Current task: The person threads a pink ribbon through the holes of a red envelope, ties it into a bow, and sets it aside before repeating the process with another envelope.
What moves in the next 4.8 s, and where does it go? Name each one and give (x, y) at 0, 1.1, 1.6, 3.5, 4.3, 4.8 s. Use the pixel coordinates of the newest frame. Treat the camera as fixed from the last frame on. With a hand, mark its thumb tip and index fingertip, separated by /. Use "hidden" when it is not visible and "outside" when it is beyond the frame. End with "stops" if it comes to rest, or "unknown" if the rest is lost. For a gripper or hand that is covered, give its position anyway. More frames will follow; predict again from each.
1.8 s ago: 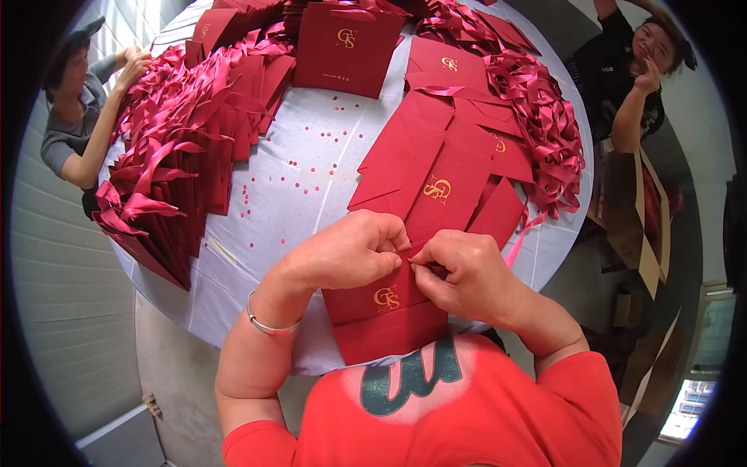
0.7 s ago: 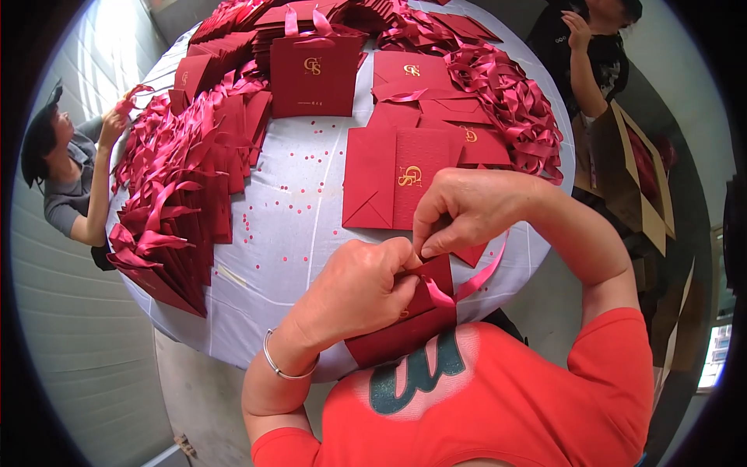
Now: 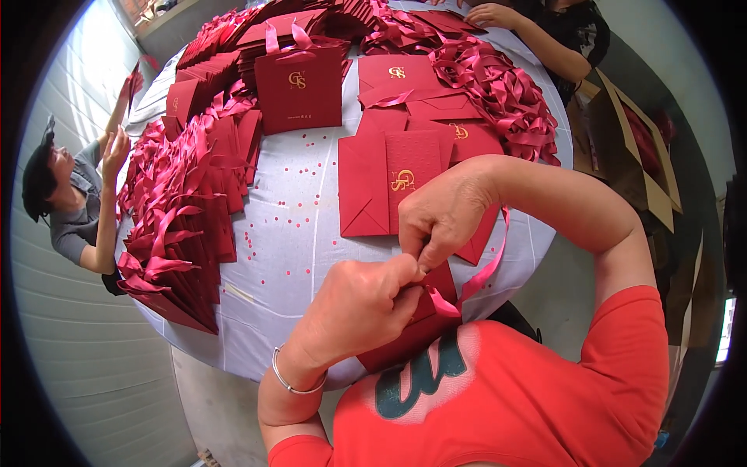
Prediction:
red paper gift bag with gold logo: (411, 315) (401, 309) (396, 312) (386, 310) (381, 318) (379, 325)
pink satin ribbon: (474, 284) (398, 250) (443, 265) (379, 259) (352, 254) (353, 256)
left hand: (418, 288)/(410, 282) (398, 275)/(393, 262) (397, 266)/(395, 257) (341, 288)/(354, 276) (346, 287)/(356, 285) (345, 286)/(356, 283)
right hand: (424, 274)/(425, 273) (440, 271)/(442, 238) (491, 263)/(485, 253) (394, 254)/(385, 248) (368, 290)/(364, 286) (369, 296)/(367, 297)

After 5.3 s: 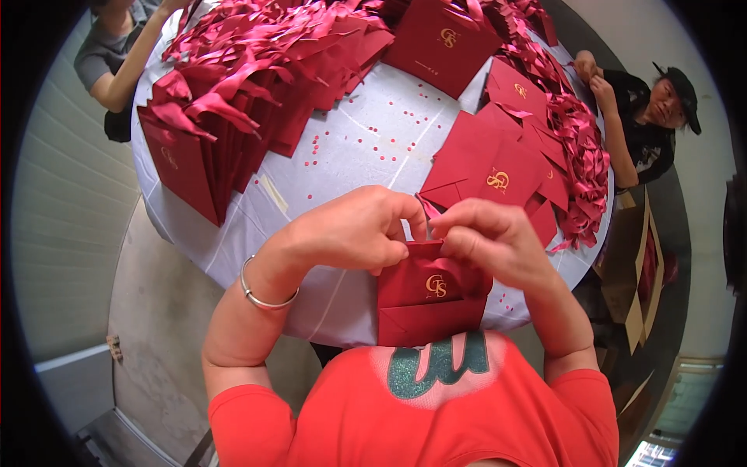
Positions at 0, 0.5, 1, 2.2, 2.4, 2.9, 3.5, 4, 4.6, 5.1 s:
red paper gift bag with gold logo: (432, 292) (424, 298) (420, 298) (414, 299) (417, 296) (410, 293) (406, 290) (352, 284) (345, 277) (349, 276)
pink satin ribbon: (458, 276) (434, 292) (428, 301) (396, 279) (404, 278) (398, 270) (404, 257) (363, 251) (374, 253) (386, 246)
left hand: (398, 254)/(411, 253) (398, 265)/(411, 261) (407, 275)/(416, 273) (404, 266)/(400, 263) (402, 262)/(397, 261) (391, 257)/(388, 247) (391, 246)/(397, 238) (378, 240)/(383, 228) (370, 262)/(362, 201) (370, 243)/(359, 194)
right hand: (443, 241)/(435, 228) (448, 226)/(443, 229) (410, 252)/(399, 245) (467, 291)/(471, 271) (475, 285)/(481, 280) (461, 285)/(482, 282) (448, 235)/(447, 229) (431, 239)/(428, 231) (433, 227)/(431, 222) (442, 227)/(442, 221)

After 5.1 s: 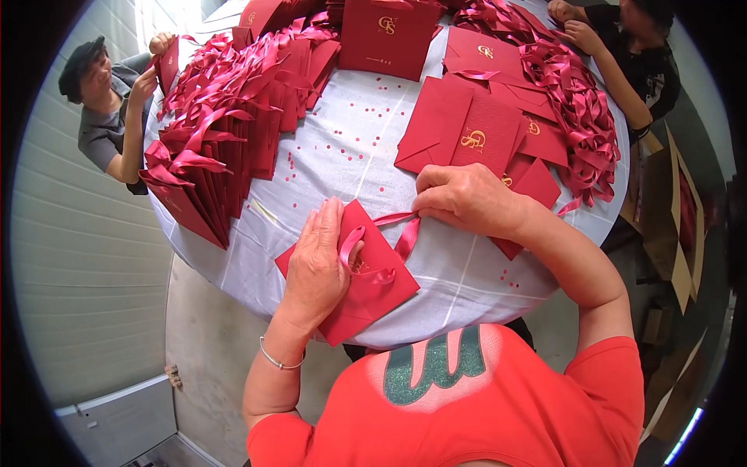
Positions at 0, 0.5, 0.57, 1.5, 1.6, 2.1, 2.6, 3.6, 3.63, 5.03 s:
red paper gift bag with gold logo: (353, 274) (354, 274) (353, 274) (365, 244) (378, 237) (414, 262) (423, 267) (428, 266) (428, 266) (421, 267)
pink satin ribbon: (391, 239) (388, 240) (389, 236) (413, 240) (410, 248) (403, 174) stops
pink satin ribbon: hidden hidden hidden hidden hidden hidden (569, 194) (471, 172) (457, 177) (508, 193)
left hand: (357, 241)/(334, 198) (378, 243)/(325, 192) (381, 249)/(326, 192) (387, 312)/(369, 246) (362, 308)/(368, 256) (333, 250)/(320, 222) (401, 226)/(404, 211) (456, 209)/(458, 195) (455, 201)/(459, 188) (420, 224)/(418, 218)
right hand: (426, 212)/(424, 205) (434, 208)/(434, 201) (437, 203)/(439, 197) (471, 232)/(452, 227) (480, 261)/(456, 260) (484, 92)/(467, 98) (551, 187)/(552, 181) (488, 163)/(493, 164) (476, 175)/(481, 176) (460, 235)/(459, 223)

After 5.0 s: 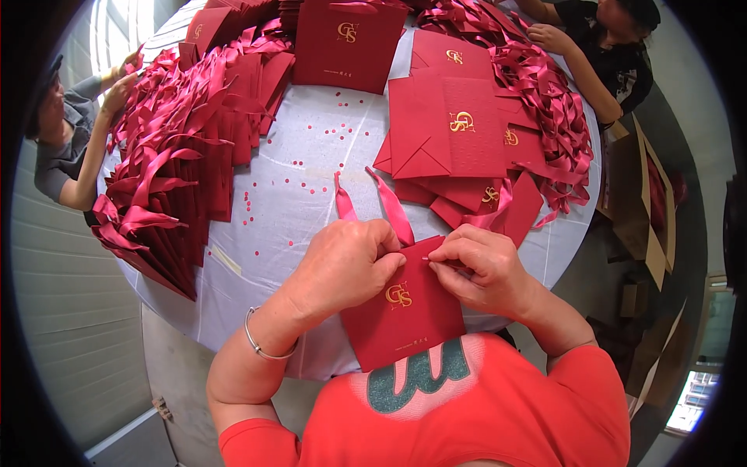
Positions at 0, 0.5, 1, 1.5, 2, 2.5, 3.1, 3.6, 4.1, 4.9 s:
red paper gift bag with gold logo: (403, 306) (404, 307) (401, 309) (407, 313) (432, 317) (413, 317) (408, 314) stops
pink satin ribbon: (488, 217) (483, 221) (470, 221) (470, 220) (464, 278) (440, 284) (439, 263) (432, 264) (456, 272) (421, 249)
left hand: (395, 257)/(393, 250) (404, 259)/(398, 252) (402, 258)/(395, 255) (406, 266)/(397, 256) (415, 281)/(413, 272) (410, 276)/(404, 267) (411, 270)/(400, 260) (412, 264)/(392, 259) (411, 260)/(392, 256) (394, 262)/(392, 253)
right hand: (439, 264)/(437, 254) (432, 267)/(436, 263) (418, 263)/(425, 261) (431, 266)/(436, 255) (416, 262)/(440, 253) (407, 246)/(415, 244) (399, 169)/(401, 165) (462, 266)/(465, 256) (471, 298)/(467, 283) (436, 260)/(439, 256)

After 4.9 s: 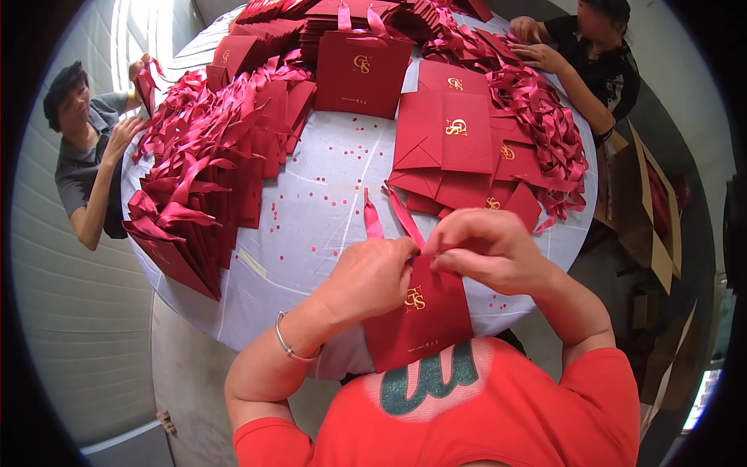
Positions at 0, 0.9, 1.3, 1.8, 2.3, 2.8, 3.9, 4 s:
red paper gift bag with gold logo: (417, 309) (412, 310) (412, 310) (413, 312) (414, 312) (410, 315) (407, 323) (408, 324)
pink satin ribbon: (430, 251) (407, 248) (401, 257) (401, 265) (415, 269) (405, 265) (387, 284) (387, 284)
left hand: (406, 265)/(404, 259) (366, 259)/(373, 251) (367, 236)/(348, 249) (368, 273)/(365, 265) (370, 277)/(378, 261) (366, 267)/(370, 266) (370, 289)/(383, 286) (370, 288)/(383, 286)
right hand: (443, 256)/(446, 253) (409, 262)/(408, 258) (406, 269)/(406, 262) (402, 276)/(403, 270) (407, 279)/(411, 273) (402, 273)/(403, 268) (397, 290)/(401, 287) (398, 291)/(400, 287)

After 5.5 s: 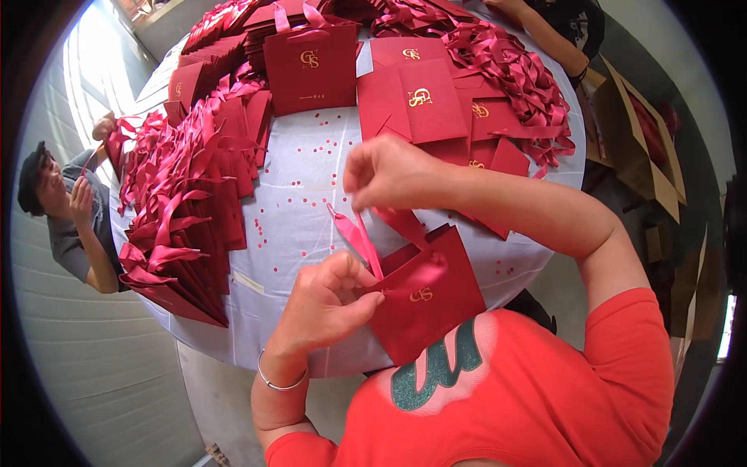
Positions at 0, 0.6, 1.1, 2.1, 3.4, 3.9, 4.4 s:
red paper gift bag with gold logo: (423, 299) (415, 297) (401, 299) (302, 79) stops
pink satin ribbon: (354, 237) (361, 223) (352, 219) (293, 23) stops
pink satin ribbon: (414, 266) (394, 262) (381, 273) (290, 40) stops
red paper gift bag with gold logo: (410, 103) (410, 103) (410, 103) (404, 117) (391, 150) (416, 201) (428, 228)
left hand: (375, 297)/(363, 286) (359, 257)/(346, 266) (337, 238)/(348, 246) (304, 214)/(301, 210) (365, 179)/(294, 151) (378, 186)/(349, 141) (383, 207)/(370, 163)
right hand: (355, 210)/(352, 194) (415, 228)/(429, 218) (406, 259)/(417, 238) (386, 109)/(400, 78) (399, 154)/(399, 102) (408, 179)/(388, 140) (408, 200)/(385, 173)

